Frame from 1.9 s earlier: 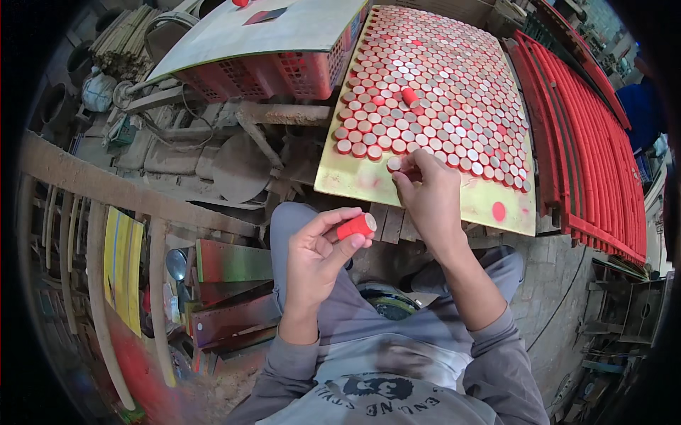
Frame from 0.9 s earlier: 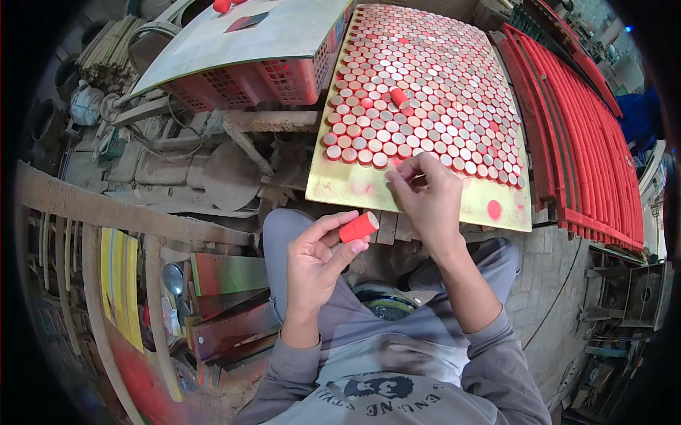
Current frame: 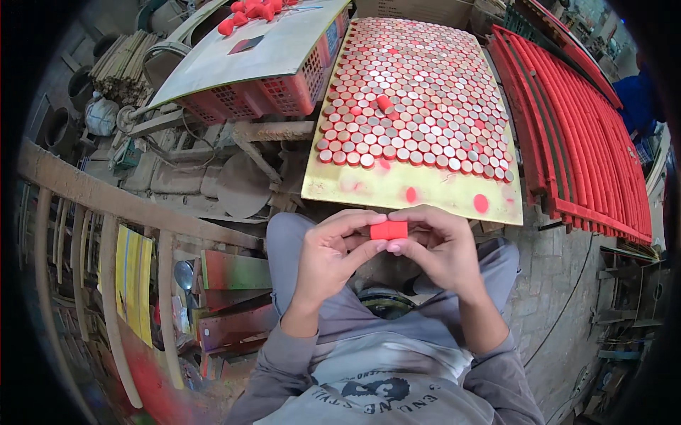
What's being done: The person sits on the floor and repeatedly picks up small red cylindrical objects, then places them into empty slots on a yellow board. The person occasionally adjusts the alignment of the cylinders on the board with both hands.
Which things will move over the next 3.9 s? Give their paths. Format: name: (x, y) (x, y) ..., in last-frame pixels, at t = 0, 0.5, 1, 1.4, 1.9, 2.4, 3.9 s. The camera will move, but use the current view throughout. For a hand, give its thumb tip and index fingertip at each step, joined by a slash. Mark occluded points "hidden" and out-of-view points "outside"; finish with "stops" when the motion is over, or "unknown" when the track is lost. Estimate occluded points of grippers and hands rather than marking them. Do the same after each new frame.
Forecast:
red cylinder (stack of wooden discs): (388, 229) (415, 238) (393, 210) (337, 193) (330, 197) (338, 198) (385, 220)
red-edged wooden disc: hidden (436, 236) (412, 208) (391, 174) (386, 162) stops
red-edged wooden disc: hidden hidden (423, 205) (410, 183) (398, 163) (407, 172) (395, 162)
left hand: (380, 245)/(381, 216) (411, 248)/(415, 221) (397, 220)/(399, 194) (344, 199)/(333, 180) (340, 204)/(327, 185) (350, 208)/(337, 186) (390, 233)/(386, 211)
right hand: (390, 245)/(391, 218) (425, 250)/(420, 229) (411, 218)/(402, 201) (395, 183)/(395, 164) (391, 173)/(398, 155) (402, 181)/(413, 160) (394, 234)/(397, 212)

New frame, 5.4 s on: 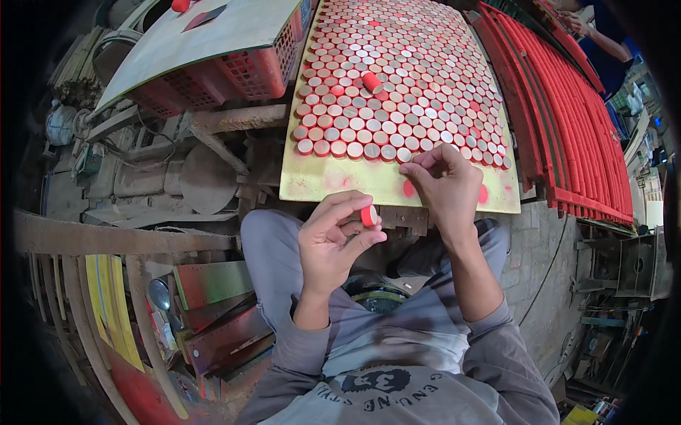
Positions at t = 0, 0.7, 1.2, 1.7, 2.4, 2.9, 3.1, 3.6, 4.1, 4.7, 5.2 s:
red cylinder (stack of wooden discs): (369, 216) (427, 168) (419, 157) (419, 157) (419, 157) (419, 157) (419, 157) (419, 157) (419, 157) (419, 157) hidden
red cylinder (stack of wooden discs): (372, 82) (372, 82) (372, 82) (372, 82) (372, 82) (372, 82) (370, 82) (450, 213) (392, 182) (356, 184) (374, 184)
left hand: (378, 233)/(368, 201) (398, 198)/(390, 173) (400, 169)/(395, 121) (404, 171)/(393, 126) (397, 168)/(390, 137) (395, 168)/(389, 141) (377, 150)/(367, 129) (439, 223)/(453, 193) (405, 202)/(389, 167) (369, 201)/(351, 166) (381, 198)/(370, 166)
right hand: (404, 168)/(424, 168) (427, 176)/(439, 161) (425, 168)/(440, 161) (443, 166)/(457, 166) (438, 162)/(454, 163) (418, 139)/(438, 133) (365, 90)/(386, 81) (446, 220)/(448, 200) (440, 189)/(453, 172) (438, 166)/(449, 164) (429, 170)/(444, 163)

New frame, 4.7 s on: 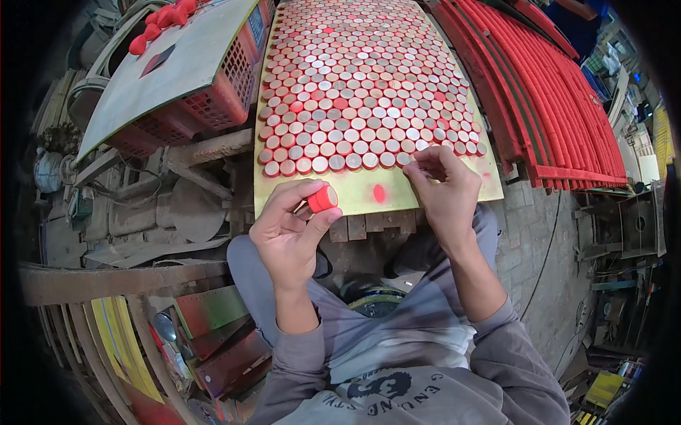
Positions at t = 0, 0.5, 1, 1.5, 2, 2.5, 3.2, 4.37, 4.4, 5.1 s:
red cylinder (stack of wooden discs): (322, 199) (342, 196) (320, 188) (326, 183) (326, 182) (370, 224) (397, 234) (380, 224) (382, 223) (434, 171)
left hand: (338, 213)/(315, 182) (352, 208)/(335, 178) (324, 190)/(319, 171) (329, 186)/(328, 167) (328, 185)/(328, 168) (374, 238)/(366, 210) (399, 256)/(396, 223) (387, 243)/(378, 212) (390, 241)/(380, 211) (413, 202)/(412, 202)
right hand: (410, 165)/(421, 161) (401, 170)/(414, 160) (378, 178)/(400, 158) (377, 178)/(396, 151) (393, 173)/(412, 148) (384, 250)/(384, 203) (428, 211)/(438, 187) (421, 174)/(433, 169) (422, 178)/(435, 171) (425, 186)/(440, 164)

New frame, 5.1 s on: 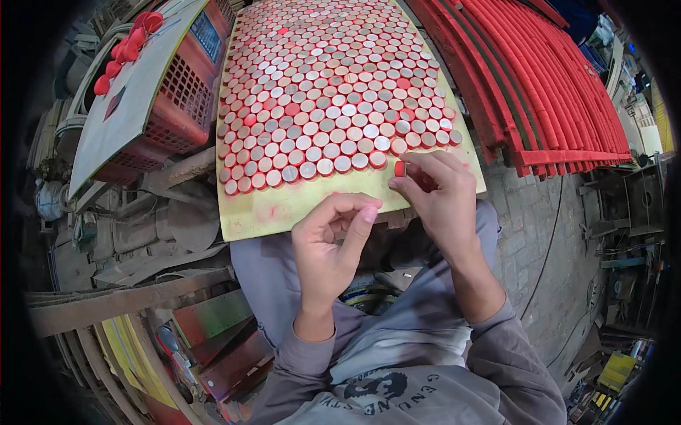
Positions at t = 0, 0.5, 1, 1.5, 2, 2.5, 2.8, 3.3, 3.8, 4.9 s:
left hand: (370, 210)/(372, 208) (369, 198)/(370, 200) (363, 200)/(366, 199) (361, 196)/(363, 199) (347, 193)/(341, 187) (350, 196)/(346, 192) (354, 193)/(349, 188) (259, 192)/(237, 166) (306, 183)/(284, 125) (283, 190)/(261, 122)
right hand: (394, 185)/(408, 160) (404, 177)/(415, 161) (405, 175)/(417, 166) (403, 174)/(413, 166) (401, 173)/(414, 165) (398, 170)/(408, 161) (395, 172)/(404, 163) (383, 181)/(393, 156) (346, 175)/(327, 128) (386, 176)/(376, 113)

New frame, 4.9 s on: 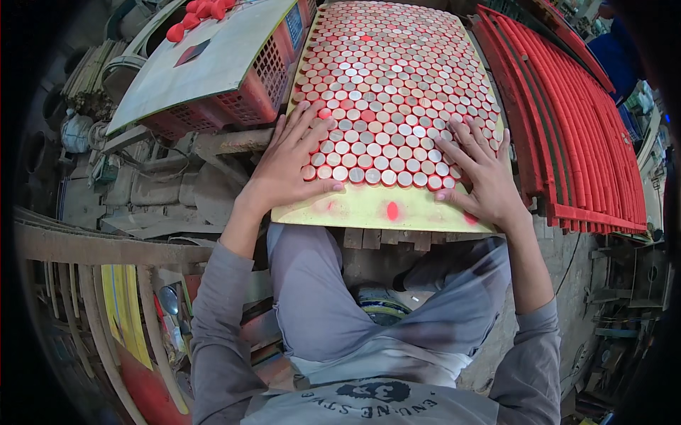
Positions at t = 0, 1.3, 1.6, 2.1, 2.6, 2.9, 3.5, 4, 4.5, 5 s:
red cylinder (stack of wooden discs): hidden hidden hidden hidden hidden hidden hidden (464, 306) (447, 282) (393, 256)
red-edged wooden disc: hidden hidden hidden hidden hidden hidden hidden hidden (456, 287) (464, 198)
left hand: (334, 187)/(331, 118) (405, 175)/(407, 105) (502, 211)/(519, 154) (488, 233)/(501, 178) (487, 228)/(502, 176) (492, 178)/(498, 146) (480, 270)/(491, 287) (468, 260)/(475, 296) (438, 233)/(451, 282) (380, 212)/(395, 267)
right hand: (434, 199)/(439, 140) (531, 148)/(546, 115) (520, 58)/(530, 57) (506, 35)/(507, 33) (509, 40)/(522, 39) (515, 28)/(522, 47) (474, 335)/(473, 314) (470, 318)/(466, 295) (457, 300)/(458, 274) (466, 206)/(482, 189)

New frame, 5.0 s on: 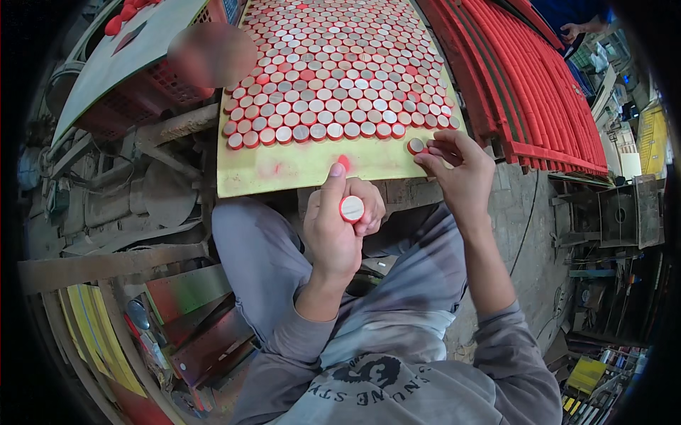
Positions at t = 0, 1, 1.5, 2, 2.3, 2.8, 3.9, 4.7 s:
red cylinder (stack of wooden discs): (352, 208) (406, 214) (381, 210) (361, 201) (367, 198) (374, 202) (407, 213) (426, 194)
red-edged wooden disc: (416, 146) (413, 131) stops
red-edged wooden disc: hidden hidden (434, 145) (429, 132) stops
left hand: (330, 163)/(357, 220) (397, 173)/(408, 213) (379, 167)/(397, 210) (386, 170)/(392, 207) (391, 171)/(396, 207) (401, 175)/(402, 212) (388, 173)/(415, 190) (436, 205)/(429, 186)
right hand: (420, 154)/(434, 135) (417, 225)/(423, 196) (429, 156)/(441, 139) (440, 141)/(448, 134) (438, 139)/(445, 132) (428, 145)/(439, 133) (410, 228)/(412, 185) (423, 204)/(430, 181)

